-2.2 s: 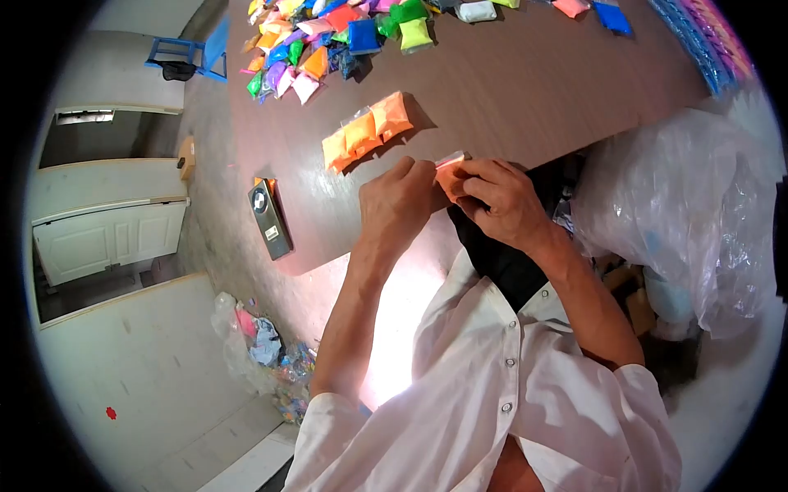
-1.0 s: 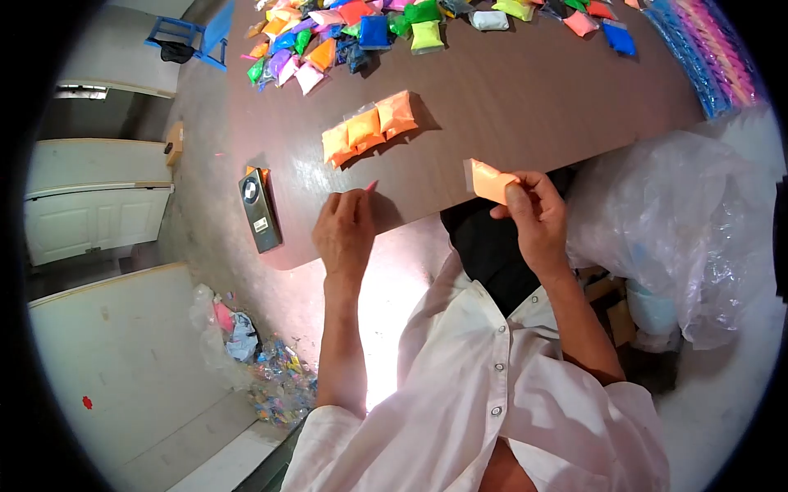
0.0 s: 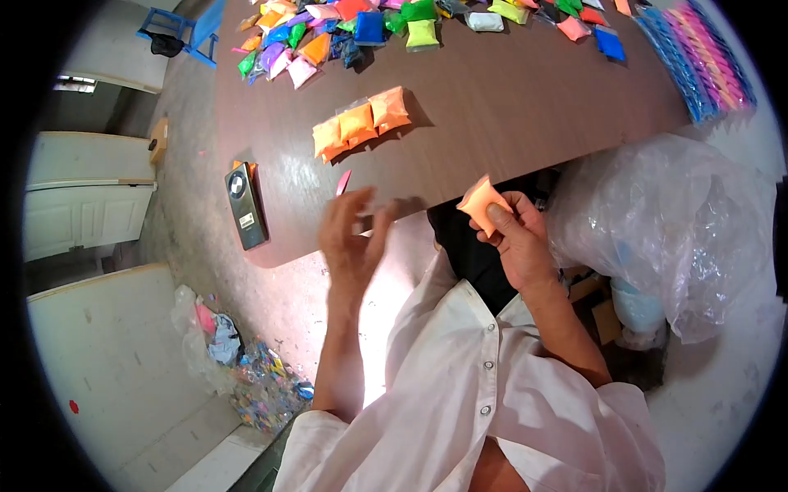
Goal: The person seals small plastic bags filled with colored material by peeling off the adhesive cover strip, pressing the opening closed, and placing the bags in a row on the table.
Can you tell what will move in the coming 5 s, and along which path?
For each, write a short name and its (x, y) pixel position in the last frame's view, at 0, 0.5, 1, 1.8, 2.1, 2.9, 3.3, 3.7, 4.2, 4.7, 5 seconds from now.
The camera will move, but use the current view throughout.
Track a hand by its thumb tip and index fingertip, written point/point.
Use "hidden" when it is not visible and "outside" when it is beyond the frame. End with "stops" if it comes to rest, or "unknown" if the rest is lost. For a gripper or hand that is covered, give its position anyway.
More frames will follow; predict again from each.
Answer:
small orange clay bag: (484, 204) (458, 246) (459, 243) (467, 239) (465, 248) (462, 282) (464, 280) (464, 271) (470, 264) stops
left hand: (387, 207)/(371, 191) (452, 234)/(445, 237) (455, 238)/(457, 232) (476, 252)/(472, 259) (472, 262)/(471, 260) (455, 268)/(453, 271) (452, 259)/(453, 268) (456, 260)/(454, 272) (468, 269)/(469, 274) (474, 274)/(472, 282) (475, 276)/(473, 273)
right hand: (492, 206)/(492, 201) (457, 230)/(453, 222) (464, 221)/(456, 228) (472, 224)/(460, 228) (475, 237)/(461, 237) (468, 268)/(464, 267) (467, 268)/(463, 266) (474, 263)/(468, 253) (483, 260)/(473, 251) (488, 253)/(473, 244) (490, 254)/(476, 249)

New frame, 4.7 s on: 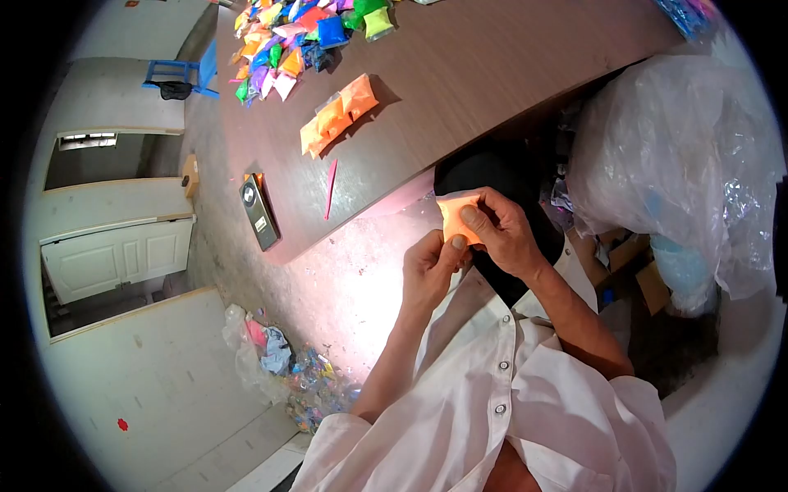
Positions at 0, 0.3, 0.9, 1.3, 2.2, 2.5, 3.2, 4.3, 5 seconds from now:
small orange clay bag: (459, 218) (458, 220) (456, 230) (449, 233) (451, 247) (454, 233) (454, 227) (450, 238) (436, 131)
left hand: (459, 236)/(466, 247) (463, 238)/(465, 237) (465, 238)/(465, 231) (454, 236)/(453, 231) (433, 229)/(438, 234) (447, 233)/(450, 234) (459, 241)/(460, 242) (432, 238)/(438, 240) (301, 218)/(305, 216)
right hand: (466, 209)/(455, 205) (469, 211)/(458, 209) (465, 220)/(459, 220) (459, 223)/(455, 224) (453, 231)/(453, 229) (457, 225)/(456, 218) (462, 223)/(456, 215) (437, 228)/(439, 224) (411, 114)/(415, 102)

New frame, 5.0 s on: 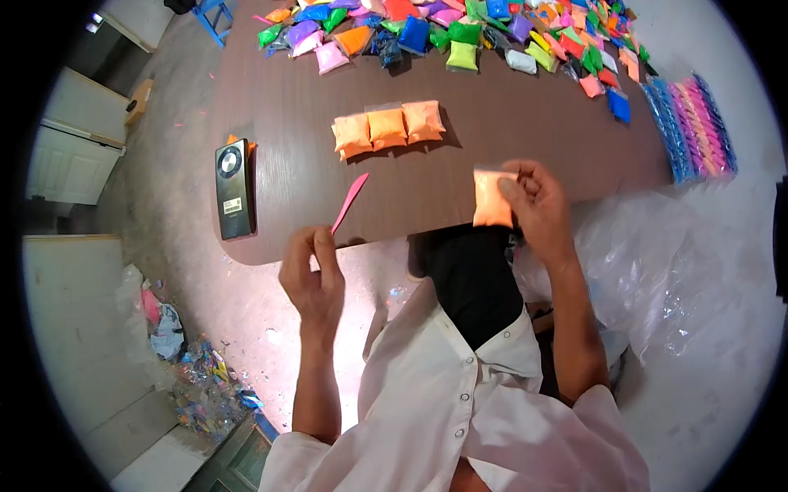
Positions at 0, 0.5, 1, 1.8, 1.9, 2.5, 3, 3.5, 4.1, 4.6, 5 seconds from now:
small orange clay bag: (494, 198) (464, 123) (459, 122) stops
small orange clay bag: (633, 70) (633, 70) (633, 70) (633, 70) (633, 70) (633, 66) (602, 54) (611, 90) (527, 194) (506, 233) (517, 247)
left hand: (323, 231)/(325, 229) (319, 207)/(313, 199) (319, 205)/(315, 199) (316, 208)/(314, 203) (316, 208)/(313, 204) (325, 197)/(314, 197) (337, 186)/(321, 189) (316, 207)/(311, 204) (507, 212)/(489, 176) (507, 230)/(497, 220) (523, 232)/(512, 229)
right hand: (500, 182)/(501, 170) (467, 106)/(472, 102) (467, 136)/(463, 111) (496, 120)/(498, 101) (525, 106)/(526, 91) (626, 65)/(633, 61) (615, 58)/(610, 49) (630, 88)/(623, 81) (551, 190)/(541, 173) (525, 252)/(517, 237) (538, 256)/(530, 249)

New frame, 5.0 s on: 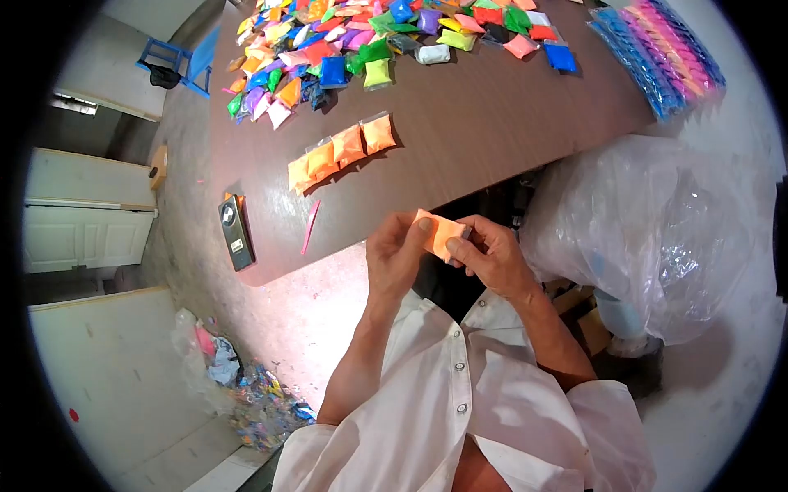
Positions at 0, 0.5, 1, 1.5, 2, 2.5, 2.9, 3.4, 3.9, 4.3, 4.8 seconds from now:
small orange clay bag: (440, 235) (449, 251) (446, 258) (446, 259) (453, 260) (453, 253) (461, 246) (464, 241) (482, 227) (478, 230) (474, 243)
left hand: (427, 222)/(428, 220) (447, 240)/(443, 240) (448, 239)/(446, 237) (435, 234)/(439, 237) (452, 242)/(453, 244) (450, 251)/(450, 255) (458, 257)/(457, 253) (464, 261)/(462, 252) (457, 256)/(464, 251) (469, 252)/(471, 258) (463, 250)/(462, 255)
right hand: (451, 240)/(447, 235) (460, 247)/(459, 241) (462, 248)/(463, 246) (462, 248)/(462, 246) (465, 246)/(462, 243) (465, 243)/(462, 240) (470, 237)/(463, 235) (477, 234)/(468, 234) (500, 221)/(494, 223) (496, 226)/(491, 224) (486, 236)/(481, 232)

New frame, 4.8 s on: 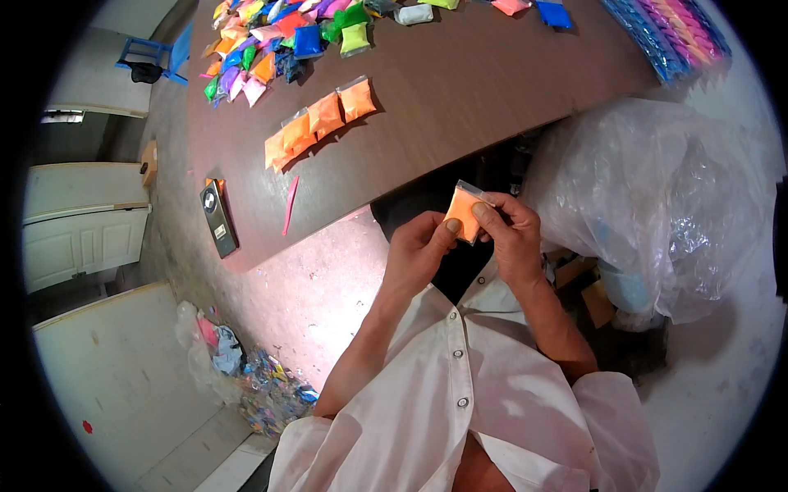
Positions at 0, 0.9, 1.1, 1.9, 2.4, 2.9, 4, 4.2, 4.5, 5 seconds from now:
small orange clay bag: (467, 213) (457, 236) (450, 237) (456, 223) (457, 225) (450, 239) (444, 258) (441, 257) (447, 260) (444, 265)
left hand: (453, 221)/(454, 227) (447, 218)/(450, 222) (441, 218)/(443, 224) (455, 230)/(454, 235) (451, 233)/(454, 233) (437, 230)/(439, 233) (437, 243)/(436, 242) (435, 243)/(433, 242) (429, 243)/(430, 246) (434, 249)/(434, 251)
right hand: (480, 205)/(474, 201) (465, 218)/(464, 221) (458, 223)/(455, 225) (465, 215)/(461, 211) (467, 218)/(462, 210) (457, 231)/(454, 222) (448, 243)/(445, 237) (447, 241)/(444, 238) (453, 243)/(449, 240) (445, 254)/(445, 237)

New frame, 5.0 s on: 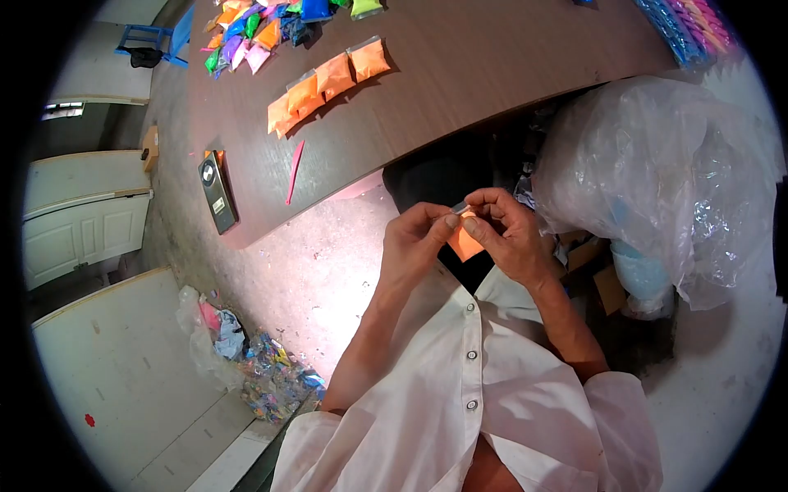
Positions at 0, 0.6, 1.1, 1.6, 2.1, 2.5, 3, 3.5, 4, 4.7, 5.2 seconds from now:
small orange clay bag: (465, 235) (464, 224) (458, 218) (458, 218) (460, 224) (460, 233) (461, 236) (463, 224) (467, 234) (473, 230) (461, 216)
left hand: (455, 217)/(454, 220) (453, 216)/(450, 211) (452, 218)/(445, 213) (460, 223)/(449, 219) (450, 222)/(445, 217) (449, 218)/(448, 216) (451, 218)/(449, 217) (447, 222)/(446, 223) (457, 233)/(452, 232) (468, 247)/(468, 240) (454, 238)/(450, 233)
right hand: (467, 221)/(467, 203) (465, 230)/(464, 213) (466, 227)/(463, 213) (469, 224)/(464, 212) (469, 224)/(462, 214) (467, 230)/(461, 220) (466, 230)/(461, 224) (471, 218)/(464, 210) (475, 224)/(468, 217) (480, 223)/(475, 216) (480, 215)/(476, 209)

